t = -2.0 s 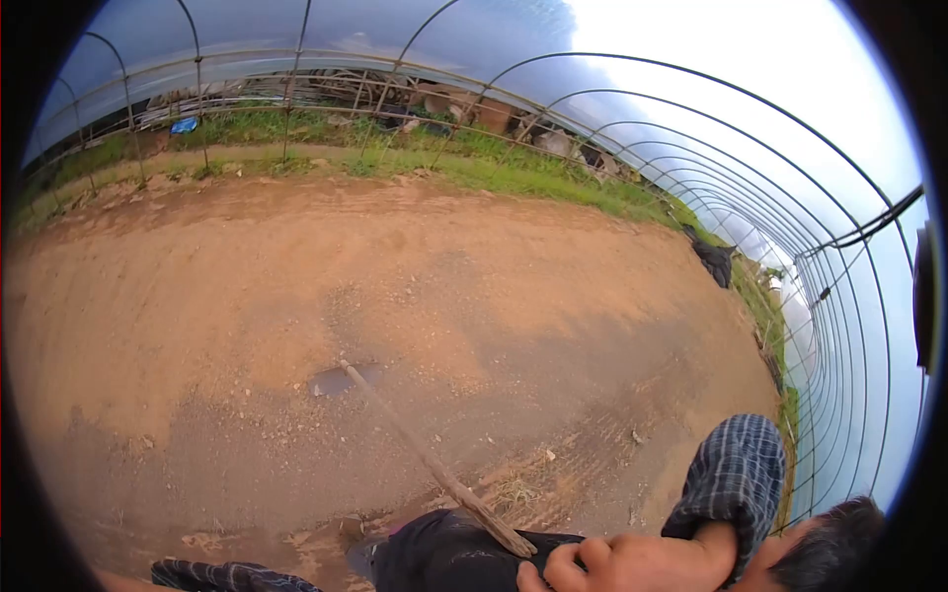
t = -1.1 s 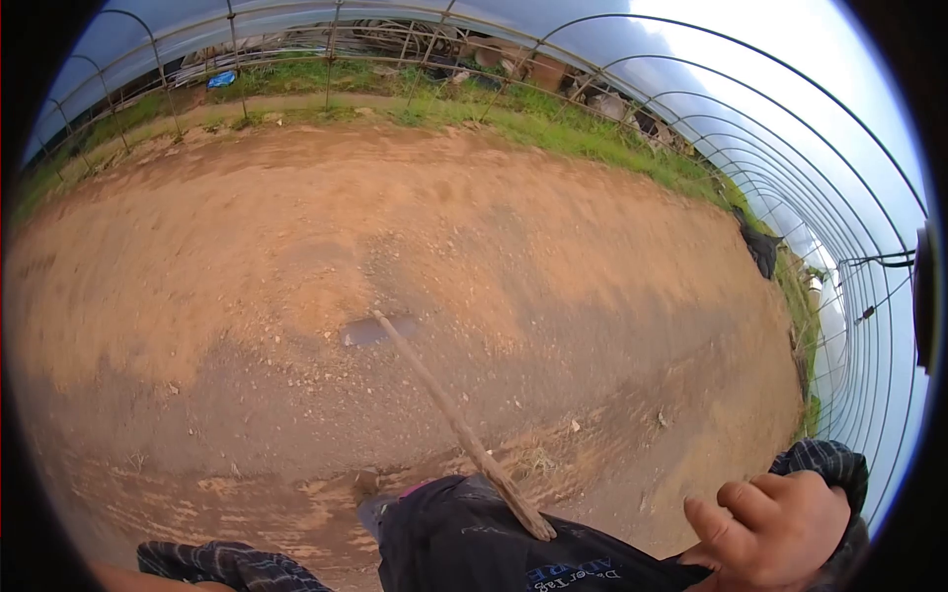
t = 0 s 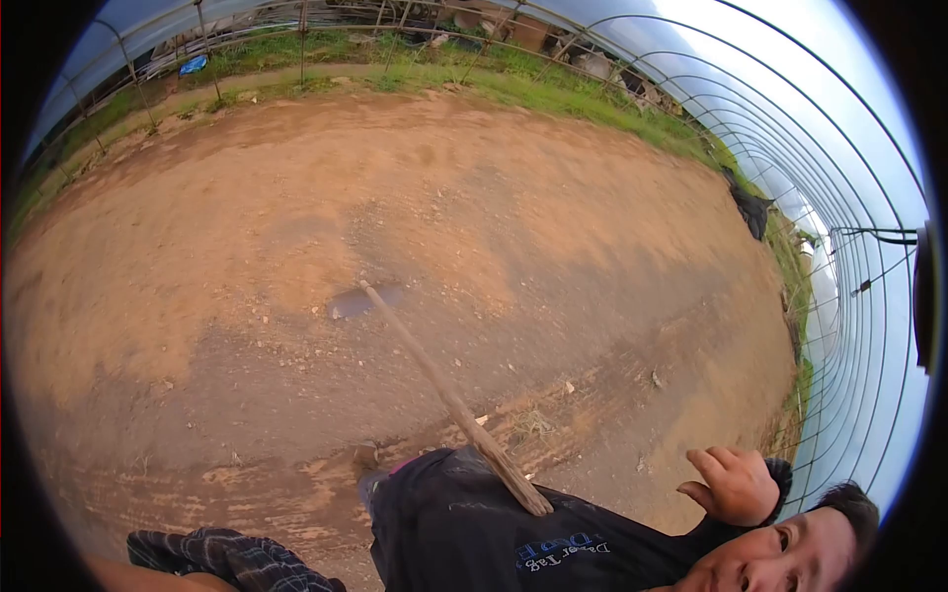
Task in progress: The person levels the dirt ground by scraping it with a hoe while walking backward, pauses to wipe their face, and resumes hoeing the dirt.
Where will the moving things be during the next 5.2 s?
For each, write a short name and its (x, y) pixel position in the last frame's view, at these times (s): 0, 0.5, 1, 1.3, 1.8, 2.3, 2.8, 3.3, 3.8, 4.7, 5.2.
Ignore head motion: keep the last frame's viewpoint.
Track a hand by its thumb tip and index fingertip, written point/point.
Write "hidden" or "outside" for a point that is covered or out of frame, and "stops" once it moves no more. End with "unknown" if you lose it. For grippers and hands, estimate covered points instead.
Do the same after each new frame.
long wooden-handled hoe: (430, 369) (430, 369) (430, 369) (430, 369) (430, 369) (430, 369) (432, 385) (422, 384) (415, 384) (452, 366) (455, 390)
right hand: (690, 489)/(696, 453) (552, 473)/(543, 451) (539, 455)/(523, 445) (536, 450)/(520, 443) (535, 457)/(523, 450) (535, 457)/(524, 452) (530, 498)/(509, 482) (524, 521)/(488, 493) (517, 537)/(473, 490) (538, 482)/(551, 447) (557, 513)/(559, 482)

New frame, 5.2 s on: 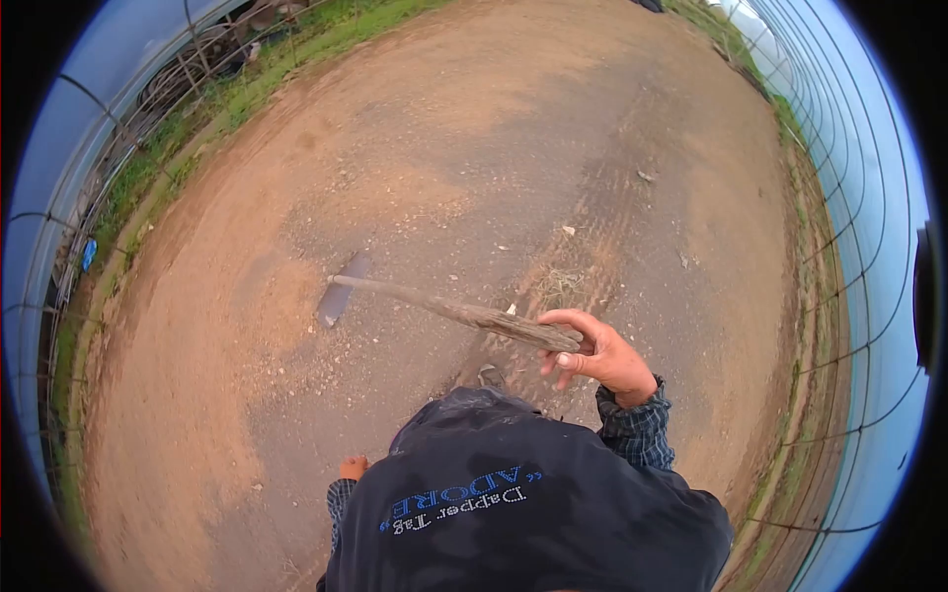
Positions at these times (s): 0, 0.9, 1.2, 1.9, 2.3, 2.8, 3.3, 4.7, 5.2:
long wooden-handled hoe: (424, 300) (493, 313) (503, 312) (473, 319) (411, 331) (431, 289) (488, 266) (457, 254) (374, 221)
left hand: (367, 459)/(364, 462) (358, 398)/(353, 399) (363, 402)/(356, 402) (364, 419)/(356, 416) (368, 410)/(371, 418) (453, 322)/(463, 333) (533, 302)/(536, 308) (533, 292)/(533, 296) (382, 255)/(385, 259)
right hand: (561, 359)/(548, 321) (559, 341)/(545, 327) (554, 341)/(543, 326) (570, 355)/(556, 338) (585, 396)/(575, 384) (603, 391)/(609, 389) (678, 345)/(685, 340) (659, 357)/(667, 354) (498, 292)/(505, 289)

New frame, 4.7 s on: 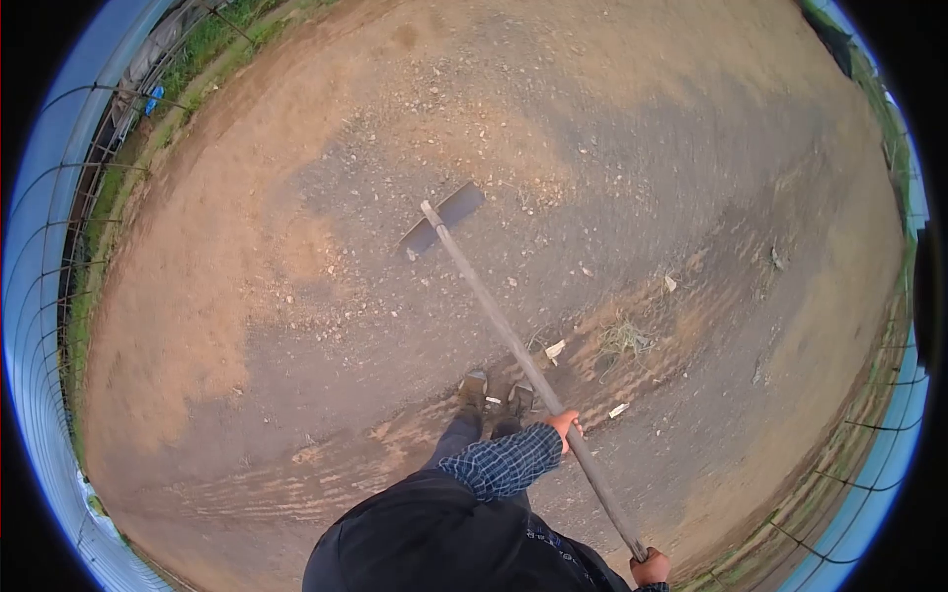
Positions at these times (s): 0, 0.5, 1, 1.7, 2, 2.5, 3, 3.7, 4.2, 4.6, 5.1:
long wooden-handled hoe: (504, 329) (388, 255) (466, 369) (293, 322) (385, 388) (399, 414) (205, 380) (278, 430) (222, 446) (324, 509) (277, 491)
left hand: (574, 408)/(570, 412) (413, 266)/(414, 274) (559, 419)/(556, 425) (324, 319)/(324, 327) (454, 407)/(455, 415) (477, 442)/(477, 448) (236, 375)/(239, 382) (326, 457)/(327, 462) (243, 435)/(250, 437) (373, 519)/(372, 524) (313, 498)/(313, 503)
right hand: (633, 558)/(643, 558) (523, 420)/(534, 416) (672, 527)/(681, 521) (444, 439)/(459, 429) (580, 512)/(592, 503) (593, 550)/(607, 543) (292, 491)/(303, 483) (392, 567)/(405, 565) (335, 552)/(345, 545) outside outside

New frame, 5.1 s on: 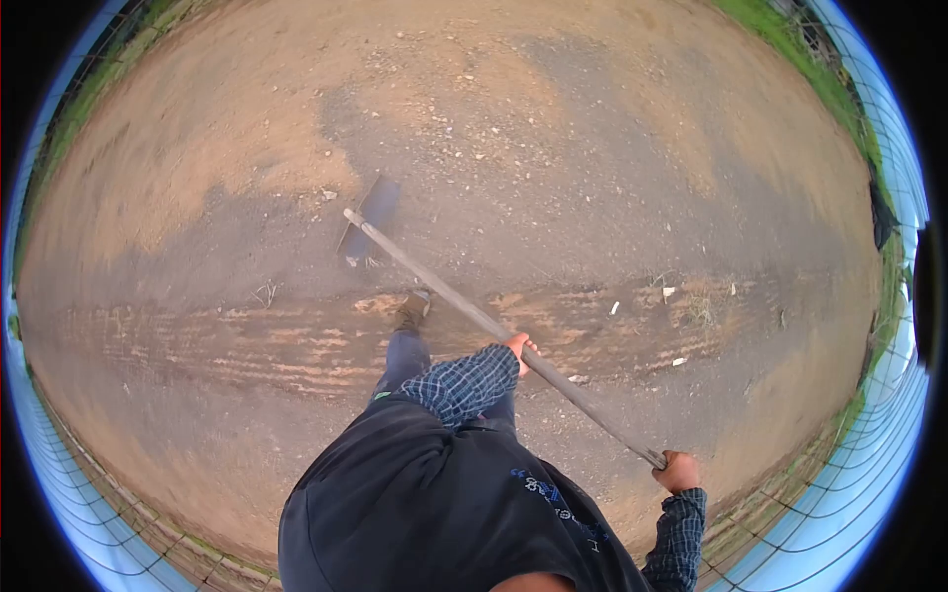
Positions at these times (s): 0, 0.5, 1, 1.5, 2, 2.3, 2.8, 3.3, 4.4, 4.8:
long wooden-handled hoe: (476, 314) (312, 262) (413, 370) (289, 319) (212, 334) (267, 374) (207, 321) (136, 295) (212, 272) (194, 215)
left hand: (525, 332)/(525, 339) (339, 257)/(344, 268) (467, 380)/(465, 384) (336, 323)/(337, 331) (250, 326)/(253, 333) (313, 379)/(313, 386) (242, 327)/(243, 332) (159, 288)/(161, 292) (238, 298)/(236, 301) (222, 237)/(219, 244)
right hand: (656, 472)/(664, 465) (463, 424)/(476, 419) (600, 535)/(607, 536) (451, 473)/(460, 470) (339, 469)/(344, 467) (413, 546)/(420, 548) (292, 449)/(297, 447) (189, 383)/(190, 382) (224, 444)/(231, 449) (197, 394)/(208, 397)

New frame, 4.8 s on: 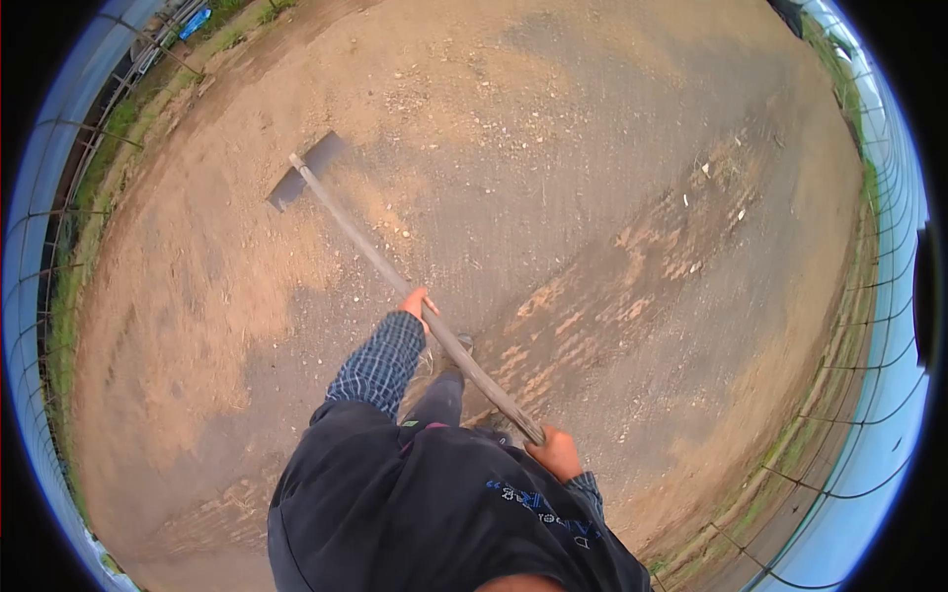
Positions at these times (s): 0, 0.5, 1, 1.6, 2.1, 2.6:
long wooden-handled hoe: (391, 275) (468, 291) (434, 178) (514, 231) (513, 113) (548, 171)
left hand: (424, 289)/(425, 297) (531, 353)/(527, 359) (449, 207)/(452, 214) (575, 313)/(575, 317) (511, 140)/(509, 147) (577, 230)/(575, 235)
right hand: (530, 444)/(541, 438) (606, 498)/(614, 501) (523, 331)/(535, 328) (620, 441)/(625, 442) (575, 245)/(582, 247) (616, 339)/(619, 337)

